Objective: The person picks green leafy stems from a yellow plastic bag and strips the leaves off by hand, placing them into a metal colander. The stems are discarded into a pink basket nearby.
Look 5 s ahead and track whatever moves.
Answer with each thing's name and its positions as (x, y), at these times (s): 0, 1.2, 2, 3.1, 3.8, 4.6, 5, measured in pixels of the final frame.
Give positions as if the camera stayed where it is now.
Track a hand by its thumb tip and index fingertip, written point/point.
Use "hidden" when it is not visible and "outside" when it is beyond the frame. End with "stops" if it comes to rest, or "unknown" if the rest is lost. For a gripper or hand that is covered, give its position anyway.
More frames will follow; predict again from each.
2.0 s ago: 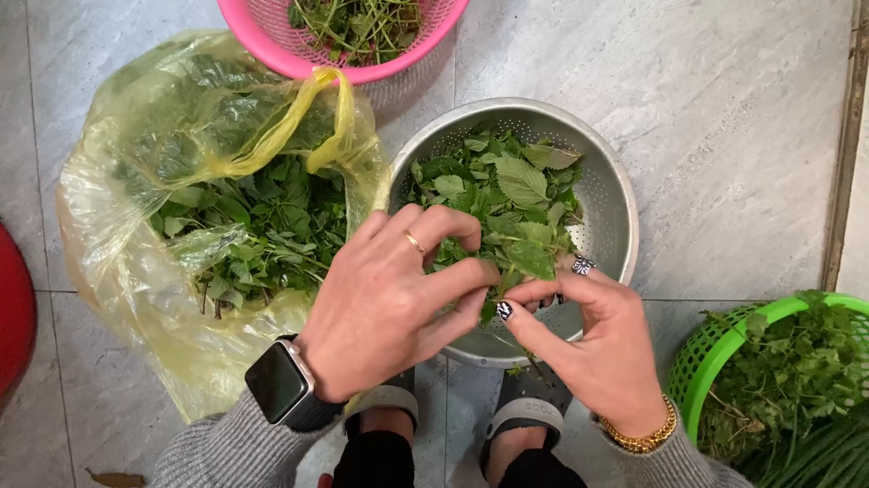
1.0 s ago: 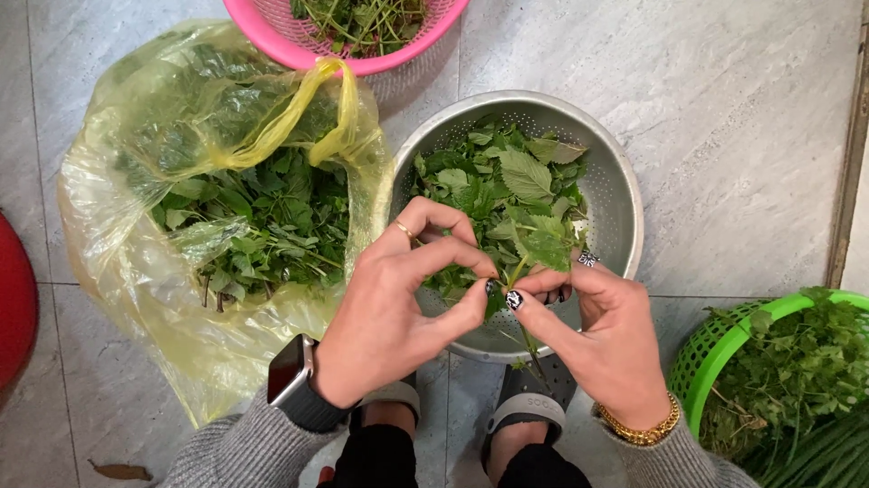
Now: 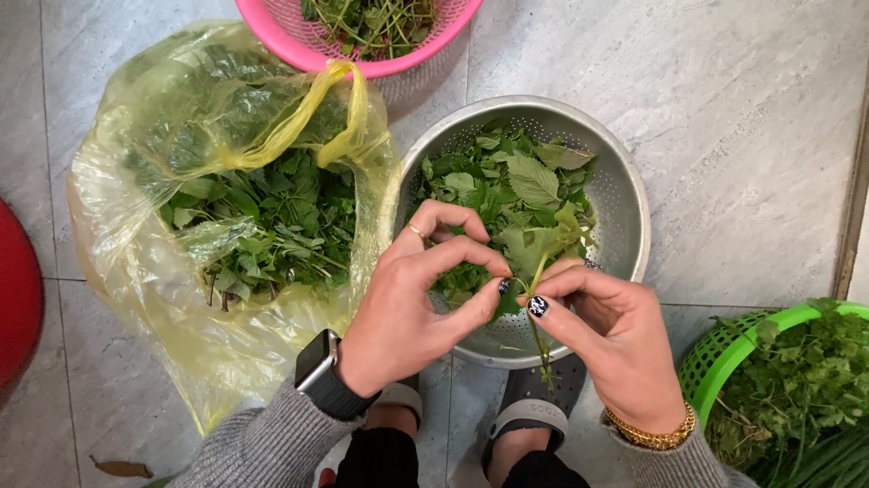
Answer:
short leafy herb sprig: (535, 278) (530, 273) (521, 271) (539, 268) (522, 286) (513, 288) (512, 296)
left hand: (497, 282)/(505, 270) (495, 252)/(494, 217) (466, 237)/(473, 222) (517, 287)/(507, 269) (506, 288)/(499, 275) (494, 284)/(491, 280) (496, 283)/(506, 250)
right hand: (533, 303)/(527, 302) (531, 312)/(524, 310) (532, 310)/(521, 309) (546, 294)/(542, 276) (533, 306)/(533, 299) (533, 306)/(528, 291) (534, 305)/(526, 292)

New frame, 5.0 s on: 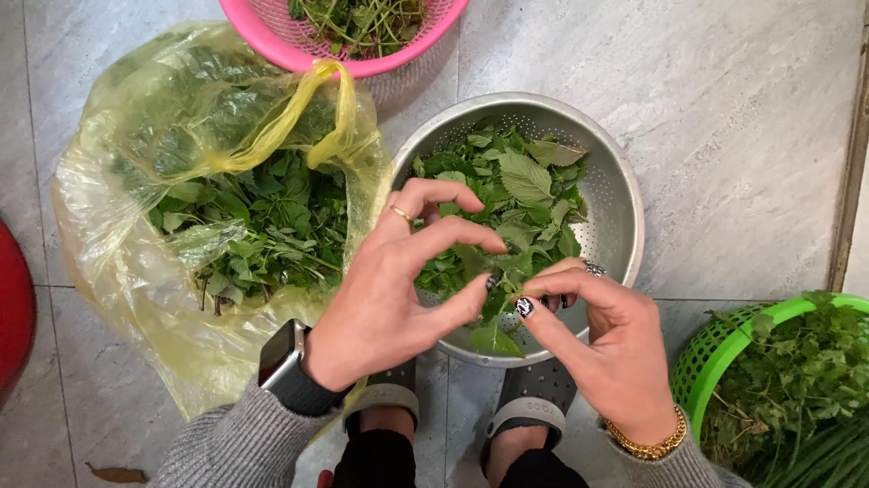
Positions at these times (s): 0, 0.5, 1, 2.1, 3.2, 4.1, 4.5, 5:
short leafy herb sprig: (504, 296) (504, 299) (504, 303) (503, 296) (556, 266) hidden hidden hidden
left hand: (486, 283)/(495, 250) (490, 280)/(495, 273) (479, 287)/(483, 259) (476, 292)/(475, 277) (416, 245)/(418, 215) (412, 311)/(414, 334) (414, 320)/(426, 321) (345, 260)/(338, 305)
right hand: (526, 304)/(517, 291) (524, 310)/(513, 293) (526, 305)/(519, 289) (527, 301)/(524, 287) (574, 269)/(567, 251) (459, 219)/(464, 208) (509, 206)/(497, 148) (359, 276)/(366, 264)

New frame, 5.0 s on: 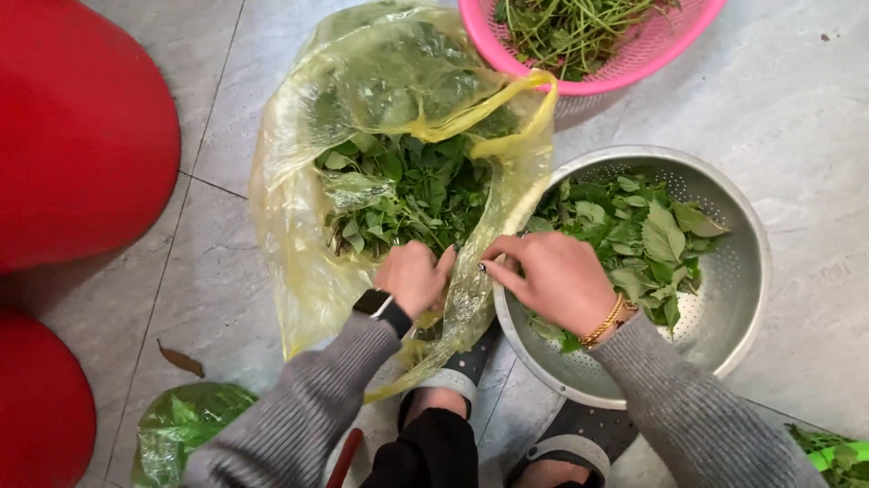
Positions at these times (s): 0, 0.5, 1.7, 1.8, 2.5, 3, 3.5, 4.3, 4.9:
long branching leafy herb stem: hidden (384, 213) (383, 228) (376, 215) (416, 218) (423, 213) (459, 191) outside outside
left hand: (453, 248)/(434, 286) (436, 263)/(436, 292) (463, 342)/(459, 369) (464, 340)/(457, 366) (468, 336)/(460, 358) (474, 338)/(459, 369) (484, 334)/(486, 363) (848, 390)/(841, 375) (781, 399)/(765, 393)
right hand: (481, 269)/(484, 260) (478, 299)/(471, 289) (488, 294)/(470, 282) (498, 282)/(480, 277) (525, 288)/(505, 279) (548, 293)/(531, 283) (594, 288)/(575, 285) (822, 410)/(774, 389) (765, 427)/(754, 419)

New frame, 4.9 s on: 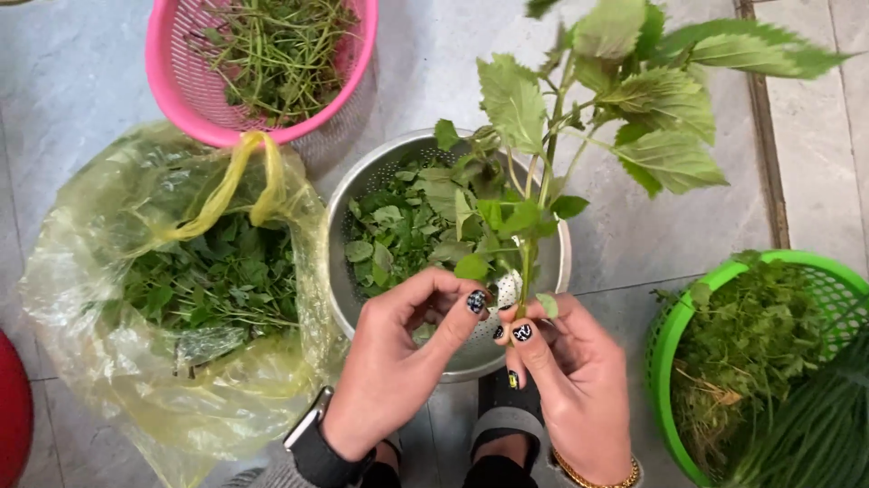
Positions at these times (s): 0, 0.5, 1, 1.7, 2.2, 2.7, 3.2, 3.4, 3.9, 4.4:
long branching leafy herb stem: (554, 142) (499, 148) (472, 157) (487, 156) (463, 159) (471, 166) (457, 158) (454, 156) (446, 159) (440, 162)
left hand: (480, 304)/(485, 302) (430, 292)/(399, 291) (431, 270)/(429, 265) (403, 287)/(395, 252) (407, 257)/(395, 247) (384, 267)/(365, 223) (423, 257)/(412, 237) (422, 255)/(410, 246) (414, 257)/(400, 250) (418, 269)/(407, 254)
right hand: (523, 326)/(518, 323) (502, 327)/(503, 319) (495, 331)/(496, 320) (499, 328)/(499, 322) (489, 336)/(494, 329) (482, 338)/(487, 332) (473, 345)/(475, 333) stops

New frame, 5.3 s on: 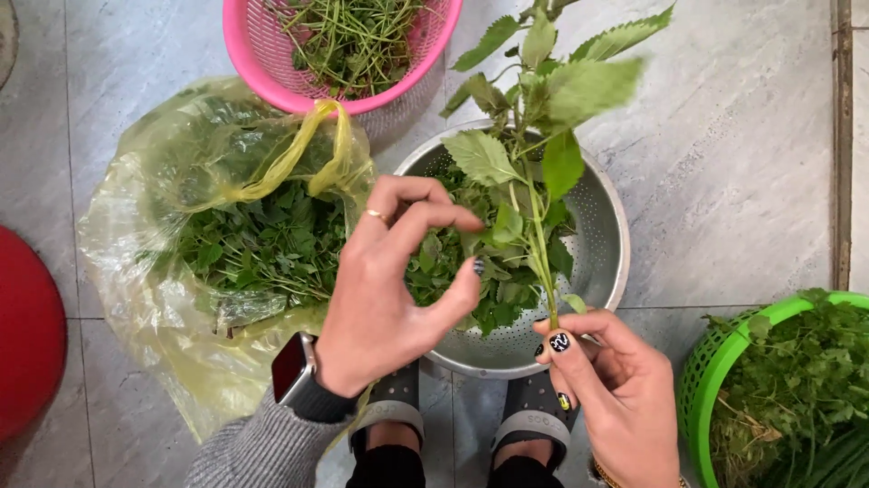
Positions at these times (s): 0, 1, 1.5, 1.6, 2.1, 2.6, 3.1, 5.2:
long branching leafy herb stem: (530, 169) (515, 178) (512, 181) (511, 181) (502, 181) (504, 180) (506, 179) (639, 212)
left hand: (472, 264)/(469, 227) (493, 259)/(475, 267) (488, 261)/(467, 264) (489, 262)/(468, 264) (484, 263)/(481, 254) (453, 261)/(449, 250) (473, 252)/(471, 249) (503, 305)/(506, 301)
right hand: (558, 338)/(551, 333) (539, 351)/(537, 337) (539, 354)/(534, 341) (537, 354)/(530, 341) (539, 353)/(536, 341) (540, 355)/(536, 343) (540, 356)/(536, 344) (570, 313)/(560, 307)

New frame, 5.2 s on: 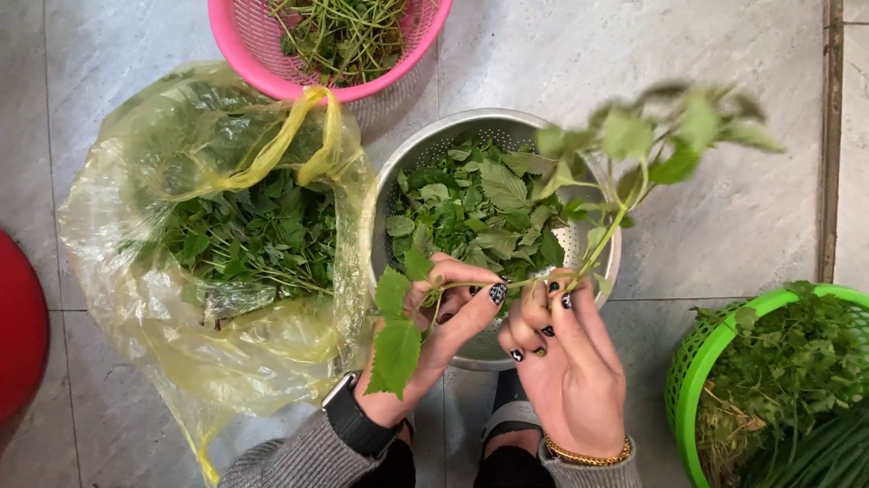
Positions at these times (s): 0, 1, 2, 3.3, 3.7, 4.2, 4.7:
long branching leafy herb stem: (627, 201) (692, 246) (684, 259) (694, 264) (682, 263) (684, 263) (692, 268)
left hand: (491, 294)/(495, 290) (396, 257)/(404, 222) (457, 322)/(468, 314) (419, 292)/(420, 261) (443, 301)/(445, 292) (433, 285)/(440, 271) (450, 323)/(454, 313)
right hand: (558, 302)/(548, 296) (551, 309)/(547, 293) (569, 302)/(567, 290) (572, 303)/(572, 293) (572, 306)/(571, 293) (564, 308)/(566, 297) (574, 306)/(576, 291)

